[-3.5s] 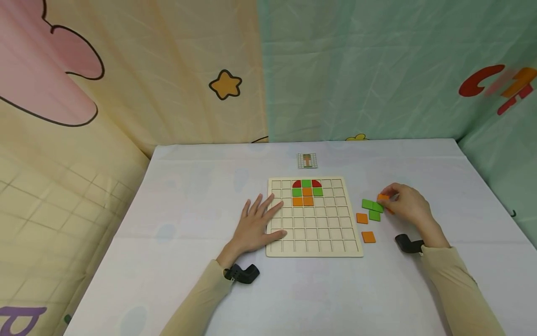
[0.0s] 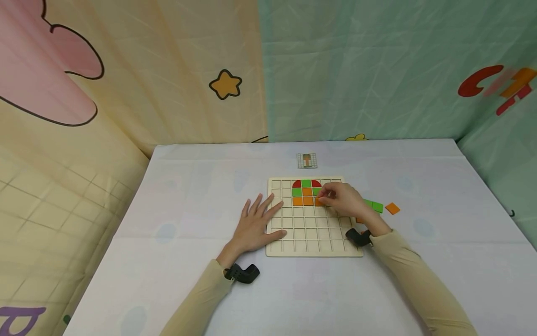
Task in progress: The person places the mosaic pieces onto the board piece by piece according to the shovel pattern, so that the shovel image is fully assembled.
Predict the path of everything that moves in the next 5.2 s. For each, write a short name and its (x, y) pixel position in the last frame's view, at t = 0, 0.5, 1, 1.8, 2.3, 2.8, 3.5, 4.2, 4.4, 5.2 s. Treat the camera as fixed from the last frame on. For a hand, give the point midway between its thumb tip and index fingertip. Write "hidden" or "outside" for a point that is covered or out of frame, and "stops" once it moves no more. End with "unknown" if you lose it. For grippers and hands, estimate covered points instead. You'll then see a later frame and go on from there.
orange square tile: (358, 221) (358, 221) (358, 221) (358, 221) (358, 221) (361, 217) (362, 218) (362, 214) (360, 211) (337, 203)
right hand: (318, 200) (317, 199) (317, 199) (333, 199) (358, 206) (360, 218) (362, 220) (364, 213) (362, 210) (338, 204)

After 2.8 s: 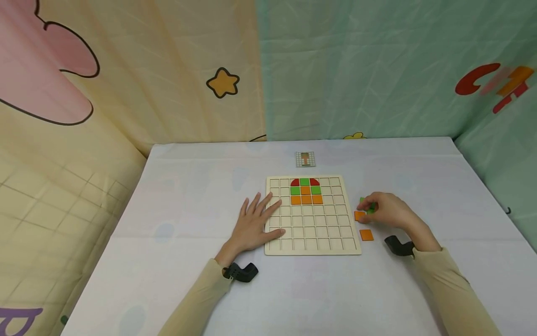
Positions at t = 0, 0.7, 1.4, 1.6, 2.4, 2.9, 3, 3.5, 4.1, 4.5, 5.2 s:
orange square tile: (359, 216) (360, 216) (361, 212) (358, 209) (335, 202) (318, 205) (316, 206) (308, 208) stops
right hand: (358, 217) (360, 218) (362, 211) (360, 209) (336, 202) (319, 205) (317, 205) (308, 207) (307, 209) (307, 208) (326, 204)

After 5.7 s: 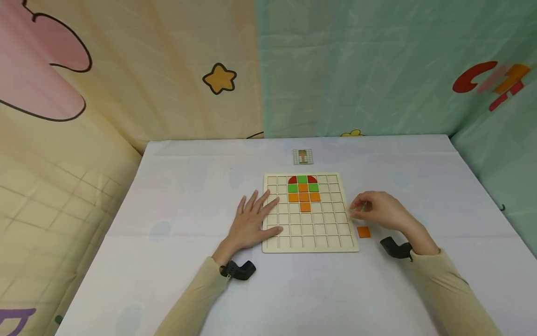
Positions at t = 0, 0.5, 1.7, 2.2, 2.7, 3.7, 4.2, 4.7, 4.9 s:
orange square tile: (363, 231) (364, 233) (365, 232) (366, 233) (365, 228) (343, 214) (323, 214) (310, 217) (309, 217)
right hand: (352, 215) (358, 229) (361, 234) (362, 233) (362, 227) (340, 214) (323, 216) (309, 218) (306, 218)

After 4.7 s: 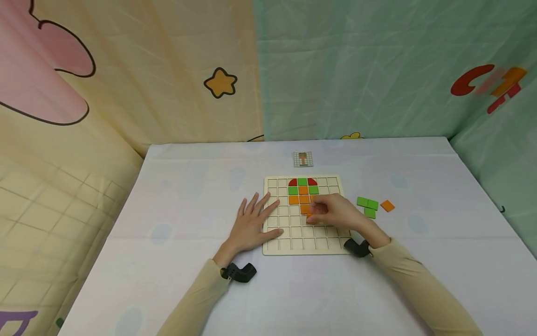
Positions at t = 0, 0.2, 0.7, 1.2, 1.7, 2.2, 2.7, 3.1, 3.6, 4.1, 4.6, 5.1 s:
right hand: (309, 219) (306, 220) (304, 221) (305, 220) (307, 220) (339, 206) (372, 203) (380, 205) (383, 205) (385, 206) stops

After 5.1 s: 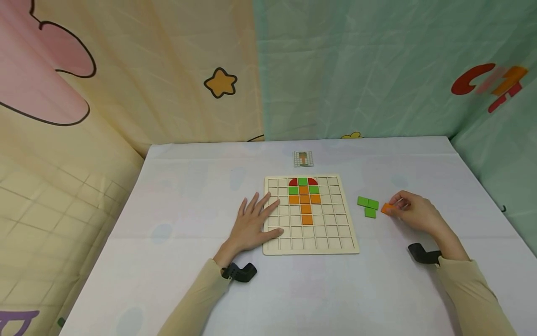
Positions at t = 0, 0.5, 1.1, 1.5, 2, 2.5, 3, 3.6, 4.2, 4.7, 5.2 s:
orange square tile: (387, 209) (380, 204) (348, 213) (325, 222) (311, 229) stops
right hand: (389, 208) (383, 205) (351, 215) (329, 224) (312, 229) (309, 231) (309, 231) (309, 228) (339, 216) (363, 212) (371, 216)

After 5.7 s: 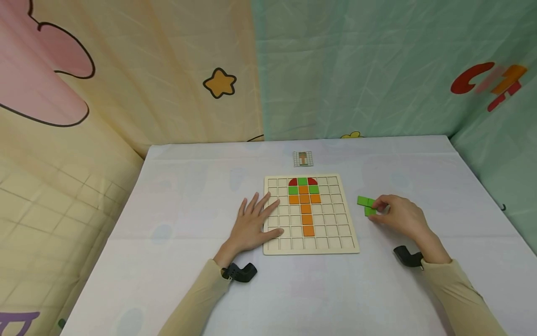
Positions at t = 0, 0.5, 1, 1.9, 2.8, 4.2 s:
green square tile: (370, 212) (369, 213) (368, 214) (357, 215) (314, 234) (298, 243)
right hand: (373, 215) (372, 217) (370, 217) (362, 215) (317, 235) (298, 244)

